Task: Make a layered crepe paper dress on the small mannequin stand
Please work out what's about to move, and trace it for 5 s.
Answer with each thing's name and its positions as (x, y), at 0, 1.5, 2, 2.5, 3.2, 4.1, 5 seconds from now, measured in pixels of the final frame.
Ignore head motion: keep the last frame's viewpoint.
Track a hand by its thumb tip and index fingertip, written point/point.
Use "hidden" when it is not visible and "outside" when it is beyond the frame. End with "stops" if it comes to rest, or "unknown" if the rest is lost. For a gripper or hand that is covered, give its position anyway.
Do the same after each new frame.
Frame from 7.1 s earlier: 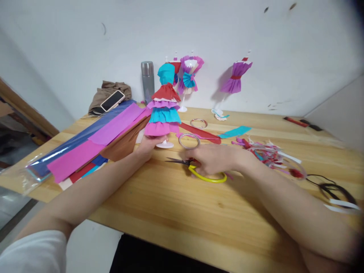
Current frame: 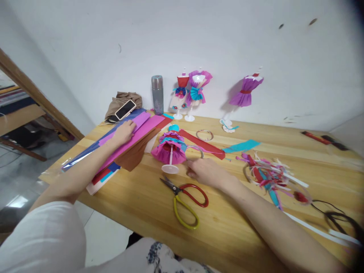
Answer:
bright pink crepe paper sheet: (124, 146) (116, 120) (123, 112) (160, 198) (153, 169) (173, 186) (149, 159)
left hand: (133, 134)/(136, 130) (120, 103)/(119, 107) (103, 99)/(101, 95) (141, 169)/(138, 172) (154, 152)/(144, 157) (185, 179)/(174, 179) (123, 162)/(127, 162)
right hand: (191, 171)/(188, 169) (192, 171)/(186, 165) (194, 155)/(193, 153) (238, 202)/(202, 186) (203, 188)/(201, 188) (209, 154)/(194, 146) (194, 161)/(204, 160)

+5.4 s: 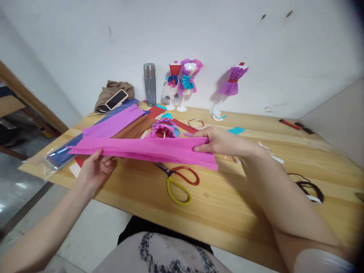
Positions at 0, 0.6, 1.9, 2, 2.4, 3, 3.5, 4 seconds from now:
scissors with yellow and red handles: (172, 174) (172, 174) (254, 114) (252, 118) (256, 124) (248, 128) (245, 133) (238, 129)
bright pink crepe paper sheet: (145, 149) (146, 156) (139, 134) (139, 133) (140, 131) (143, 134) (142, 138) (139, 142)
left hand: (104, 153)/(105, 154) (173, 139)/(169, 140) (163, 103)/(156, 108) (164, 103)/(157, 109) (162, 101)/(153, 108) (167, 108)/(161, 114) (168, 115)/(156, 122) (169, 123)/(155, 126)
right hand: (192, 151)/(197, 151) (192, 140)/(193, 144) (243, 132)/(227, 116) (255, 132)/(225, 124) (268, 133)/(233, 133) (264, 135)/(224, 138) (257, 142)/(229, 143) (251, 139)/(233, 147)

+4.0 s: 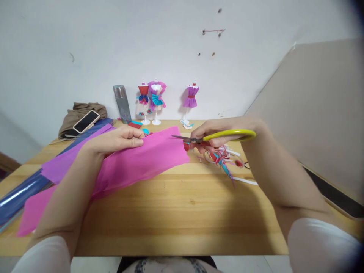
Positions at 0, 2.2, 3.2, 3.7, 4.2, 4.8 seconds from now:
scissors with yellow and red handles: (202, 140) (188, 124) (198, 135) (199, 134) (200, 132) (199, 137)
left hand: (146, 142)/(133, 147) (130, 137)/(120, 142) (137, 138)/(129, 145) (138, 139)/(126, 145) (140, 136)/(129, 143) (140, 139)/(130, 146)
right hand: (211, 148)/(202, 155) (194, 103)/(202, 125) (208, 142)/(208, 146) unknown

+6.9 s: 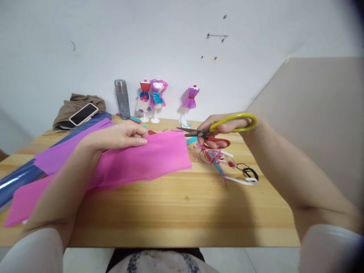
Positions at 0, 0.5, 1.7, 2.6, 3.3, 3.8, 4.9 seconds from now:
scissors with yellow and red handles: (207, 133) (210, 139) (209, 136) (221, 139) (215, 125) (183, 122) (201, 146)
bright pink crepe paper sheet: (115, 167) (117, 167) (118, 164) (117, 155) (116, 147) (123, 148) (120, 149)
left hand: (147, 143)/(133, 143) (148, 142)/(136, 144) (147, 144)/(139, 147) (145, 141)/(145, 142) (138, 128)/(139, 130) (140, 127)/(136, 132) (138, 126)/(135, 133)
right hand: (221, 131)/(204, 146) (224, 135)/(203, 150) (219, 126)/(209, 150) (238, 125)/(215, 157) (216, 140)/(199, 131) (172, 138)/(173, 116) (205, 144)/(193, 162)

